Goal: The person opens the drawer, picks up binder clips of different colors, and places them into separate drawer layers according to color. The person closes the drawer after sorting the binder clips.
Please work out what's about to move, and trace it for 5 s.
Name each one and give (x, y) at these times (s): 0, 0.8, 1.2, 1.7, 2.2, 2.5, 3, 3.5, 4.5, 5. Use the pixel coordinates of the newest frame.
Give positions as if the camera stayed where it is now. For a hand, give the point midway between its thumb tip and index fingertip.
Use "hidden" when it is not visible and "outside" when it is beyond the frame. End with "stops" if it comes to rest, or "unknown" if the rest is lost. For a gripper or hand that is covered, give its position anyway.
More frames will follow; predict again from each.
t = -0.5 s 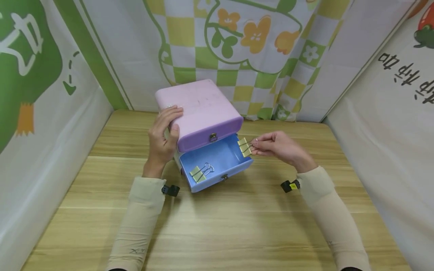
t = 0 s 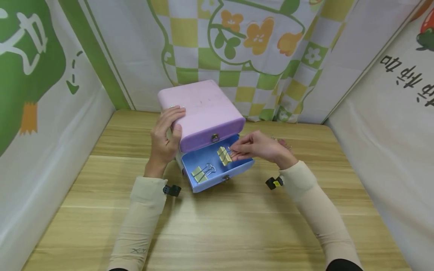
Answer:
yellow binder clip: (224, 156) (211, 166) (209, 171) stops
yellow binder clip: (266, 148) (266, 148) (266, 148) (266, 148) (266, 148) (266, 148) (264, 150) (259, 152) (257, 142) (251, 140)
right hand: (227, 149) (213, 157) (221, 152) (245, 137) (258, 134) (259, 136) (257, 142) (255, 147) (256, 140) (249, 135)

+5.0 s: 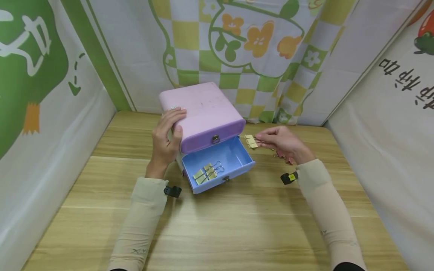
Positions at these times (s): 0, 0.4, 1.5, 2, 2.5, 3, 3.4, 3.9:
yellow binder clip: (252, 142) (238, 153) (218, 168) stops
right hand: (249, 137) (237, 145) (216, 159) (235, 142) (255, 137) (262, 135) (264, 139) (259, 145)

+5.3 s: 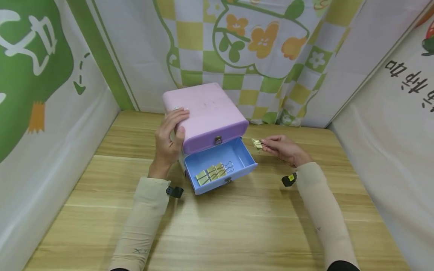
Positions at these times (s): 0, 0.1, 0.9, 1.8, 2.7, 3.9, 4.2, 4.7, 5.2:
blue drawer: (220, 166) (220, 166) (220, 166) (220, 166) (220, 166) (220, 166) (220, 165) (218, 161) (216, 156)
yellow binder clip: (257, 144) (257, 143) (241, 154) (230, 168) (234, 165) (234, 165) (234, 165) (234, 165) hidden
right hand: (255, 142) (255, 141) (239, 149) (229, 159) (234, 178) (220, 187) (221, 183) (217, 172) (210, 161)

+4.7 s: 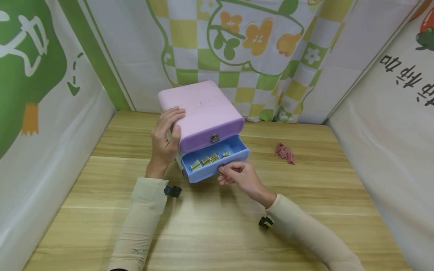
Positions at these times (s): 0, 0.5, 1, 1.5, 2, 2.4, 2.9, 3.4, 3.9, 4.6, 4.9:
blue drawer: (215, 160) (212, 155) (211, 152) stops
purple drawer: hidden (205, 166) (205, 166) (205, 166) (205, 166) (210, 164) (210, 165) (214, 170) (218, 177) stops
left hand: (177, 122) (176, 122) (177, 121) (177, 121) (179, 132) (182, 137) (182, 135) (183, 135) (183, 135) (176, 126) (176, 123)
right hand: (214, 170) (207, 159) (205, 155) (205, 158) (209, 166) (206, 165) (209, 167) (214, 178) (221, 193) (244, 185) (265, 163)

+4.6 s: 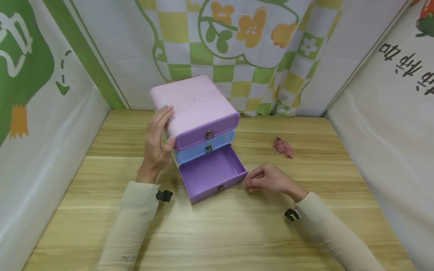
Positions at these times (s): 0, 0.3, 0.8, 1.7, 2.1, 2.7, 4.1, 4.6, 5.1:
large pink binder clip: (288, 150) (288, 150) (288, 150) (287, 151) (286, 151) (277, 149) (210, 173) (198, 183) (194, 187)
right hand: (240, 181) (262, 158) (277, 146) (284, 148) (283, 147) (275, 144) (213, 165) (200, 175) (196, 180)

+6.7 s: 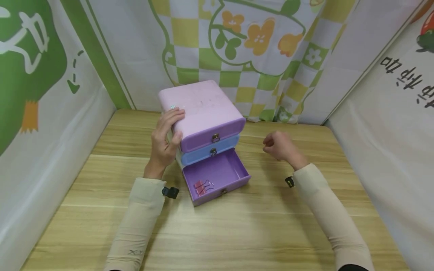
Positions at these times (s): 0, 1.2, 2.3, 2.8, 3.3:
small pink binder clip: hidden hidden (277, 154) (263, 153) (249, 154)
right hand: (256, 146) (268, 152) (269, 147) (262, 147) (248, 149)

